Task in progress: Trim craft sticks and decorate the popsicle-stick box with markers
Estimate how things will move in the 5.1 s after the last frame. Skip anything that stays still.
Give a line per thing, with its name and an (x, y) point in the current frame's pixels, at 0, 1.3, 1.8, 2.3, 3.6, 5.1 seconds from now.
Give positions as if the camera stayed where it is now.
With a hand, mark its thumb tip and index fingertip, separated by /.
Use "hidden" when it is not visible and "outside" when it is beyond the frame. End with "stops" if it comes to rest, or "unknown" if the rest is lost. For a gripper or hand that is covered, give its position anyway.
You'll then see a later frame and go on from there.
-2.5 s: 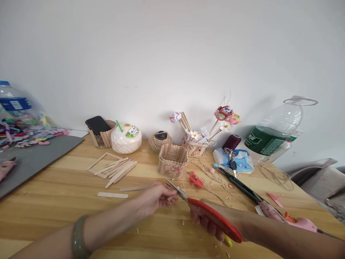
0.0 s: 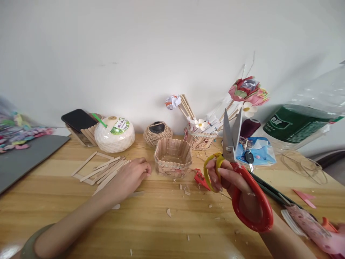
red and yellow scissors: (235, 170) (231, 177) (214, 189) (215, 191) (226, 187) (209, 198)
short craft stick piece: hidden (182, 186) (190, 183) (188, 186) hidden (187, 175)
left hand: (146, 171)/(148, 176) (191, 166)/(195, 172) (186, 161)/(193, 166) (179, 163)/(192, 164) (207, 183)/(210, 175) (194, 169)/(187, 175)
right hand: (216, 166)/(210, 171) (207, 177)/(208, 178) (189, 193)/(202, 183) (189, 193)/(200, 185) (196, 185)/(205, 182) (188, 206)/(178, 183)

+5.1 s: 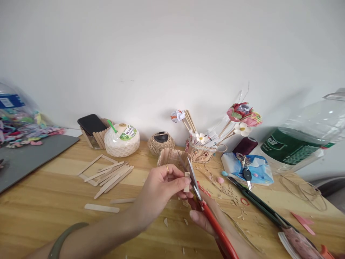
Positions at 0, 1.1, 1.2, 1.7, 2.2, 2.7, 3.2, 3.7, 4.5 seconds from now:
short craft stick piece: (187, 183) (186, 179) (186, 178) (187, 179) (187, 179) (186, 178) (184, 171) (188, 176) (188, 178)
left hand: (194, 178)/(186, 183) (191, 179)/(185, 182) (191, 179)/(185, 181) (191, 181)/(185, 184) (191, 182)/(185, 184) (189, 181)/(185, 183) (187, 171)/(188, 170) (188, 175)/(181, 175) (189, 177)/(180, 177)
right hand: (186, 211)/(177, 190) (190, 211)/(192, 207) (190, 210)/(193, 208) (190, 212)/(186, 204) (189, 208)/(191, 208) (187, 212)/(194, 208) (194, 201)/(199, 211) (194, 210)/(182, 193) (192, 215)/(182, 186)

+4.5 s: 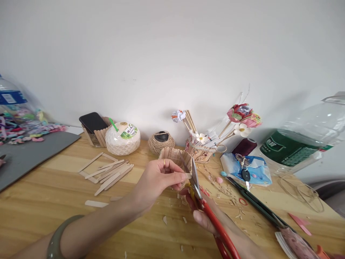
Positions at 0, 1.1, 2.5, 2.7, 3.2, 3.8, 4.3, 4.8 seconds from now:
red and yellow scissors: (204, 206) (205, 205) (204, 204) (203, 204) (203, 203) (210, 197) (206, 197) (221, 195)
short craft stick piece: (188, 176) (187, 177) (183, 174) (182, 174) (180, 172) (181, 160) (181, 162) (192, 188)
left hand: (189, 175)/(180, 175) (188, 175)/(183, 174) (185, 171)/(177, 170) (184, 172)/(177, 169) (183, 171)/(177, 169) (181, 161)/(176, 162) (182, 164)/(181, 161) (195, 189)/(189, 189)
right hand: (191, 212)/(182, 185) (188, 208)/(183, 193) (180, 210)/(195, 210) (181, 209)/(199, 211) (180, 210)/(202, 212) (198, 199)/(197, 207) (193, 199)/(193, 206) (194, 191)/(200, 194)

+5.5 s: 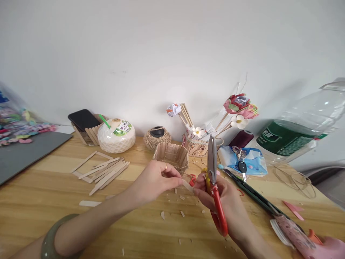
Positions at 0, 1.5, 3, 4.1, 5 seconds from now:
red and yellow scissors: (215, 189) (201, 199) (199, 199) stops
short craft stick piece: (188, 186) (185, 169) (181, 169) stops
left hand: (184, 180)/(182, 182) (179, 166)/(178, 170) (176, 167)/(175, 169) (174, 167)/(175, 169) (173, 168)/(173, 169)
right hand: (189, 188)/(196, 184) (186, 206)/(180, 195) (186, 206)/(182, 204) (177, 202)/(193, 210) (177, 200)/(196, 211)

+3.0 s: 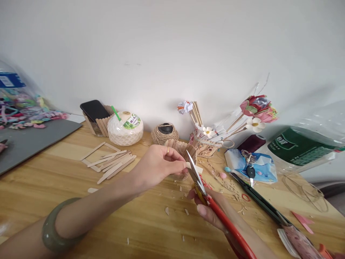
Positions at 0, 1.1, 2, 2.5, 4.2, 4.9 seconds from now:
right hand: (197, 205)/(190, 203) (187, 200)/(201, 210) (186, 199)/(205, 211) (187, 197)/(206, 210) (197, 206)/(190, 203) (187, 202)/(204, 211)

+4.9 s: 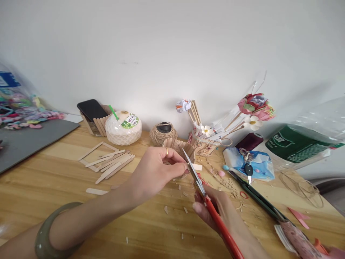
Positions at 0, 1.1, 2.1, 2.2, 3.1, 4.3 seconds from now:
red and yellow scissors: (207, 199) (207, 202) (208, 203) (208, 202) (229, 180) (229, 191)
short craft stick piece: (193, 166) (195, 166) (196, 168) (196, 168) (195, 174) (183, 199)
left hand: (185, 166)/(187, 169) (186, 168)/(188, 173) (190, 169)/(191, 174) (189, 170)/(191, 175) (196, 175)/(194, 174) (183, 200)/(184, 202)
right hand: (185, 200)/(202, 209) (186, 201)/(206, 210) (187, 204)/(201, 211) (187, 202)/(202, 210) (218, 179)/(226, 182) (185, 203)/(177, 200)

